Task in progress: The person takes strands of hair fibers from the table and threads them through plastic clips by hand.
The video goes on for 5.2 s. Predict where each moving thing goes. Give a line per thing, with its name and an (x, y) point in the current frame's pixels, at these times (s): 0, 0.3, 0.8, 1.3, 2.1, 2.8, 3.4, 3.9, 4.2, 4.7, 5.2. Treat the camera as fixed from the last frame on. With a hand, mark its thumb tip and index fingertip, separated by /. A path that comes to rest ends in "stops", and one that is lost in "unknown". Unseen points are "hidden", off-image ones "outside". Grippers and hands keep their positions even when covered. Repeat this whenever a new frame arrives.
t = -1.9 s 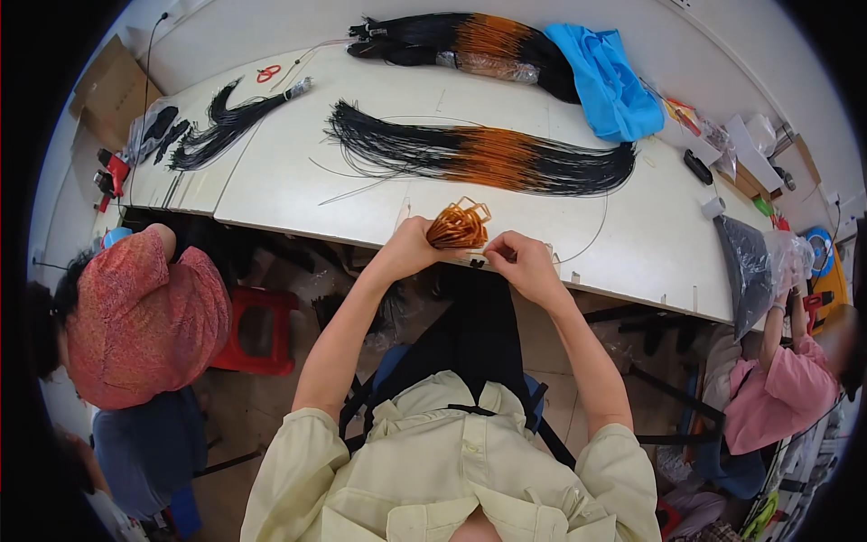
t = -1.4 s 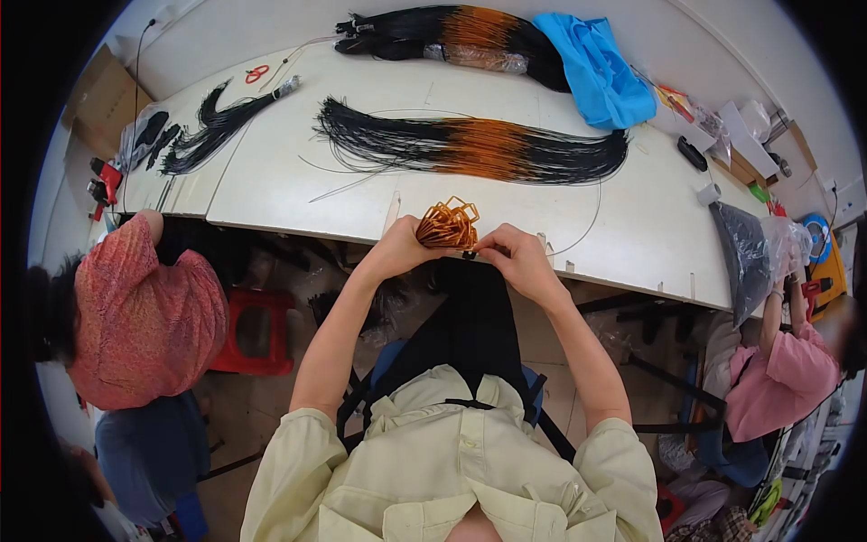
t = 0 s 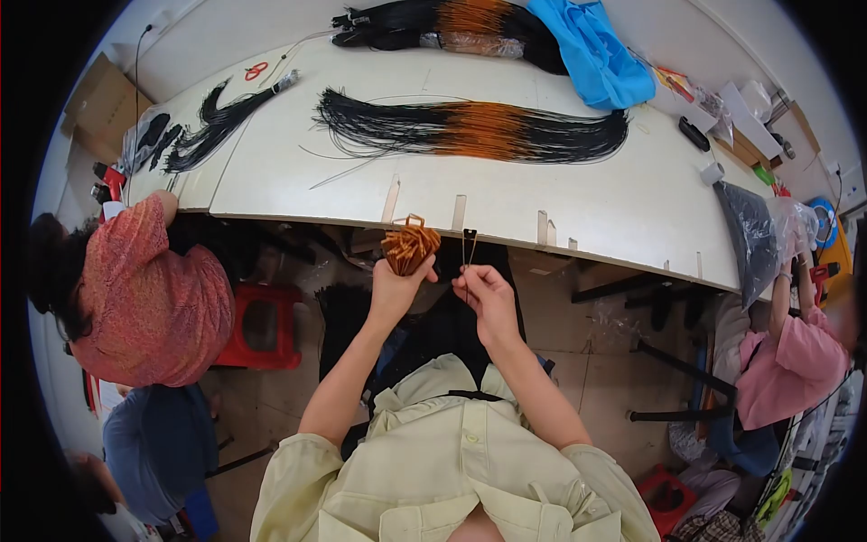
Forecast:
bunch of folded orange-and-black strands: (409, 247) (442, 230) (417, 235) (275, 214) (441, 181) (447, 195) (438, 197) (445, 204) (445, 208) (445, 261) (449, 227)
single orange-and-black strand: hidden hidden hidden (492, 129) (474, 211) (469, 215) (468, 220) (468, 226) (469, 229) (469, 240) (467, 266)
left hand: (436, 262)/(435, 263) (461, 244)/(461, 250) (444, 233)/(449, 232) (328, 184)/(335, 186) (442, 207)/(434, 208) (444, 223)/(435, 218) (443, 223)/(433, 222) (448, 229)/(444, 222) (448, 234)/(444, 226) (451, 268)/(448, 268) (463, 245)/(465, 249)
right hand: (468, 270)/(465, 268) (463, 283)/(461, 281) (516, 154)/(515, 151) (500, 123)/(500, 123) (501, 216)/(500, 222) (489, 212)/(488, 214) (494, 217)/(492, 215) (486, 229)/(482, 226) (487, 232)/(486, 230) (471, 254)/(469, 252) (462, 284)/(459, 282)

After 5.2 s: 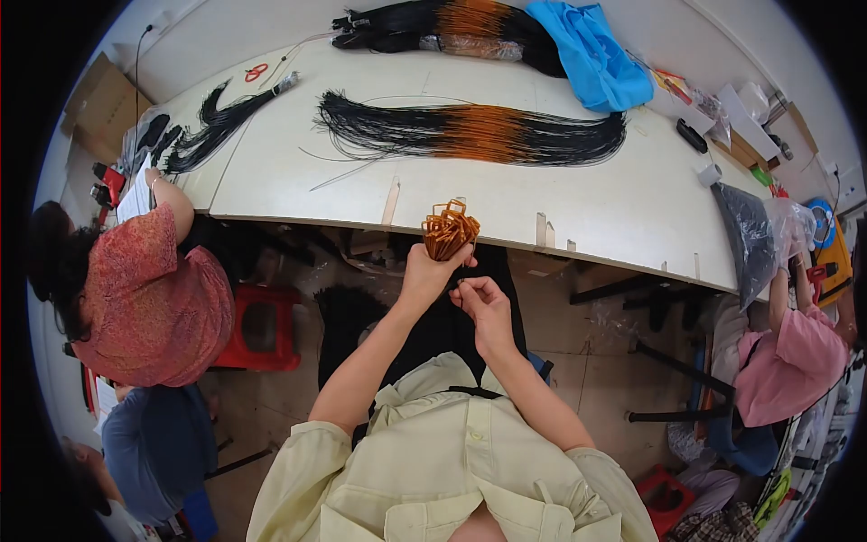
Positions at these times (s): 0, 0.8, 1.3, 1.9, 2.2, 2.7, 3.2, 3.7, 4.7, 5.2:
bunch of folded orange-and-black strands: (450, 230) (403, 216) (355, 201) (461, 161) (446, 186) (428, 177) (452, 194) (450, 197) (448, 198) (454, 205)
left hand: (464, 248)/(466, 252) (406, 230)/(409, 218) (373, 225)/(371, 214) (441, 203)/(433, 194) (452, 219)/(446, 217) (438, 207)/(428, 209) (449, 222)/(435, 220) (453, 226)/(438, 224) (447, 227)/(434, 223) (449, 233)/(442, 224)
right hand: (462, 286)/(460, 285) (503, 133)/(502, 130) (566, 65)/(560, 57) (501, 218)/(499, 223) (501, 216)/(500, 223) (493, 222)/(492, 224) (490, 222)/(489, 225) (525, 225)/(525, 226) (526, 229)/(528, 228) (488, 232)/(486, 229)

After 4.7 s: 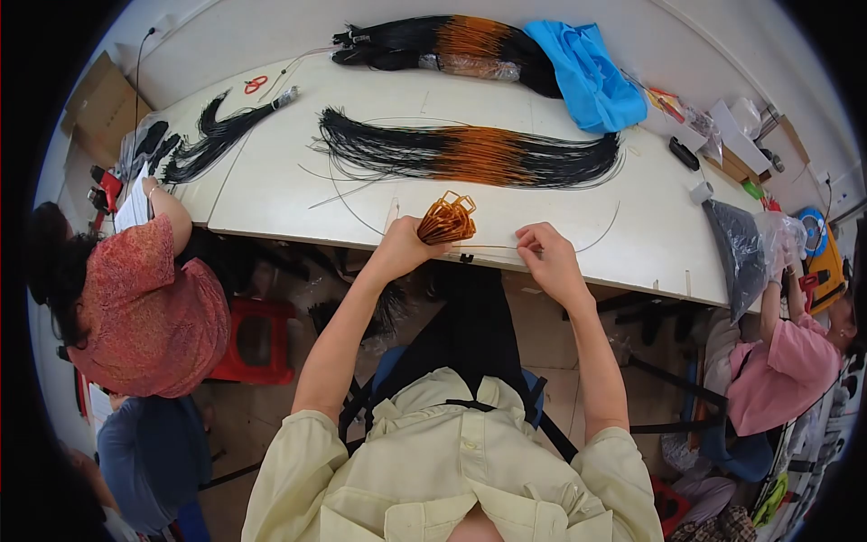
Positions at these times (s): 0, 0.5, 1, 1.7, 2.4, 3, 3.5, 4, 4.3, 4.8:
bunch of folded orange-and-black strands: (446, 221) (452, 228) (451, 249) (450, 278) (453, 253) (366, 254) (283, 241) (401, 185) (464, 217) (446, 216)
single orange-and-black strand: (480, 245) (468, 251) (467, 258) (466, 267) hidden hidden hidden hidden hidden hidden
single orange-and-black strand: hidden hidden hidden hidden hidden hidden hidden (456, 238) (478, 237) (473, 239)
right hand: (522, 251)/(523, 251) (485, 255)/(484, 252) unknown

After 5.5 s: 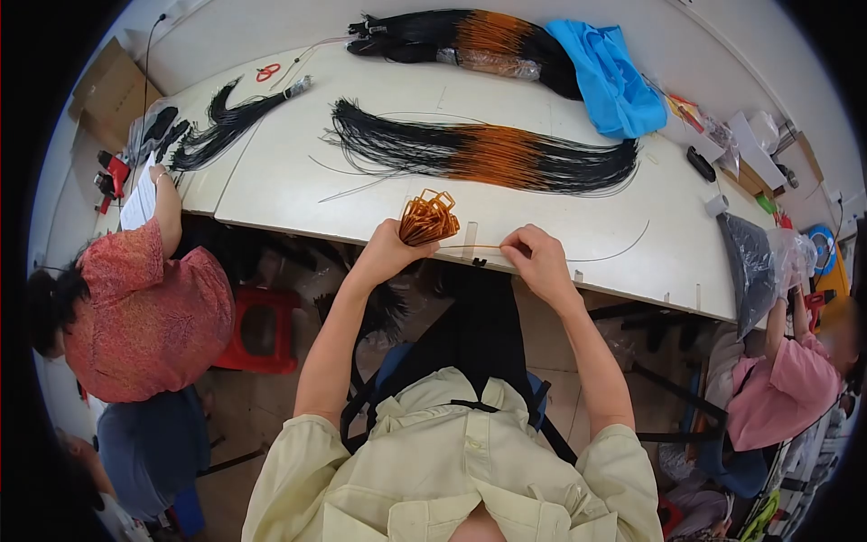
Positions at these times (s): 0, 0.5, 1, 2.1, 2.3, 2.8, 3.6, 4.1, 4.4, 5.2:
bunch of folded orange-and-black strands: (427, 220) (453, 221) hidden (454, 243) (460, 263) (429, 266) (461, 268) (330, 242) (346, 232) (472, 208)
single orange-and-black strand: (471, 245) (478, 250) (486, 250) (480, 266) (483, 271) (479, 277) hidden hidden hidden hidden
right hand: (508, 250)/(508, 251) (505, 254)/(504, 254) (518, 245)/(514, 241) (497, 265)/(498, 264) (486, 278)/(488, 277) (478, 302)/(476, 302) (524, 264)/(521, 259) (510, 178)/(508, 176) (580, 111)/(580, 101) (506, 242)/(503, 238)

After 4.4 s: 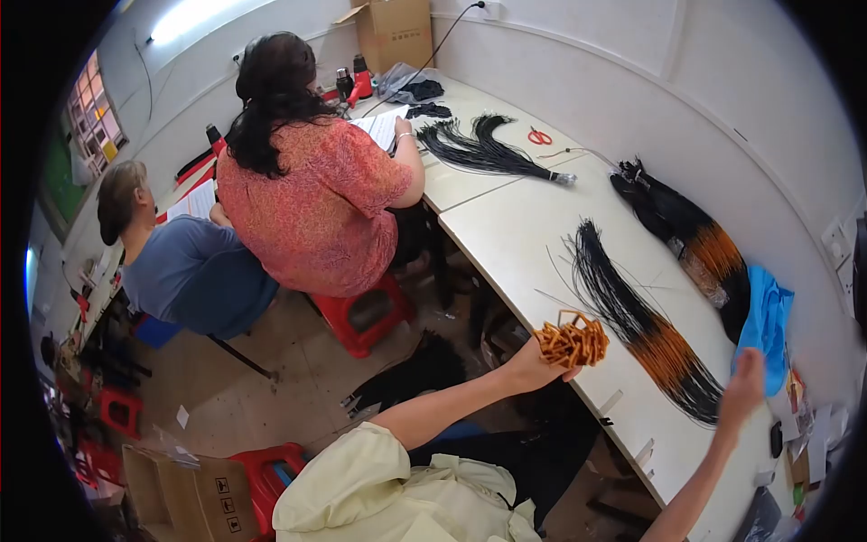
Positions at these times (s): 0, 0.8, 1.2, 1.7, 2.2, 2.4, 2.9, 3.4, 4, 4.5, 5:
bunch of folded orange-and-black strands: (570, 343) (637, 385) (616, 379) (612, 376) (612, 377) (615, 380) (617, 371) (614, 393) (611, 395) (593, 417) (588, 403)
single orange-and-black strand: hidden (628, 410) (631, 415) (628, 414) (627, 415) (626, 415) (614, 411) (613, 418) (610, 421) (602, 428) (595, 430)
left hand: (574, 368)/(578, 366) (623, 396)/(614, 387) (604, 399)/(594, 392) (602, 395)/(592, 388) (600, 394)/(592, 389) (601, 398)/(594, 392) (608, 391)/(602, 384) (600, 410)/(600, 399) (594, 411)/(596, 401) (584, 434)/(580, 426) (585, 422)/(580, 424)
right hand: (738, 366)/(743, 359) (636, 421)/(636, 417) (659, 433)/(657, 432) (655, 439)/(655, 437) (654, 442)/(654, 440) (645, 430)/(645, 427) (630, 427)/(629, 426) (622, 429)/(622, 426) (619, 430)/(619, 428) (600, 433)/(603, 430) (575, 445)/(575, 442)

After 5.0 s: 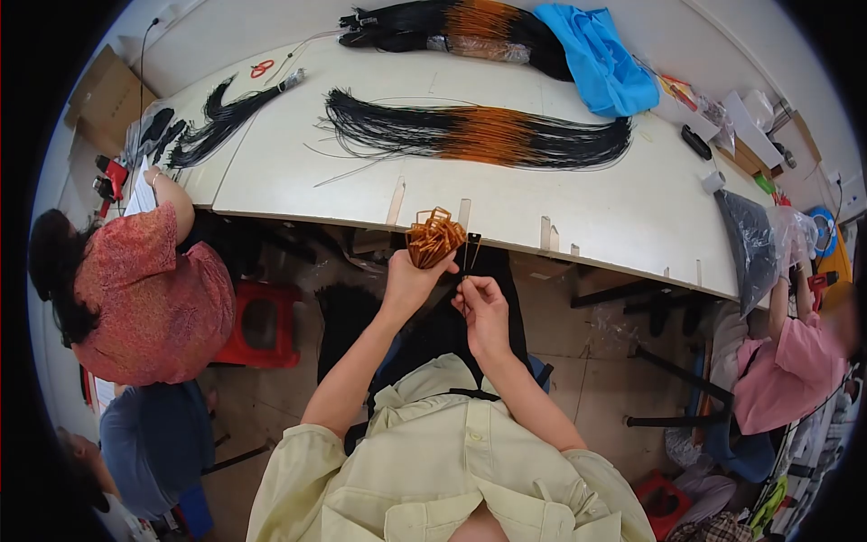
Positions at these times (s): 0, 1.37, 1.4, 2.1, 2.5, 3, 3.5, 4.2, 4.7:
bunch of folded orange-and-black strands: (435, 237) (308, 210) (313, 208) (435, 193) (430, 192) (460, 200) (455, 203) (444, 210) (460, 242)
single orange-and-black strand: hidden (502, 155) (502, 155) (473, 218) (473, 217) (483, 222) (476, 225) (474, 234) (476, 247)
left hand: (448, 256)/(448, 261) (347, 192)/(344, 190) (350, 194)/(346, 189) (438, 225)/(430, 219) (435, 224)/(428, 217) (460, 226)/(448, 221) (454, 230)/(445, 224) (448, 237)/(442, 229) (461, 269)/(455, 264)
right hand: (465, 282)/(464, 280) (540, 102)/(538, 99) (530, 123)/(526, 122) (510, 220)/(508, 222) (509, 220)/(509, 223) (509, 219)/(505, 222) (498, 226)/(495, 225) (491, 236)/(489, 234) (473, 256)/(474, 256)

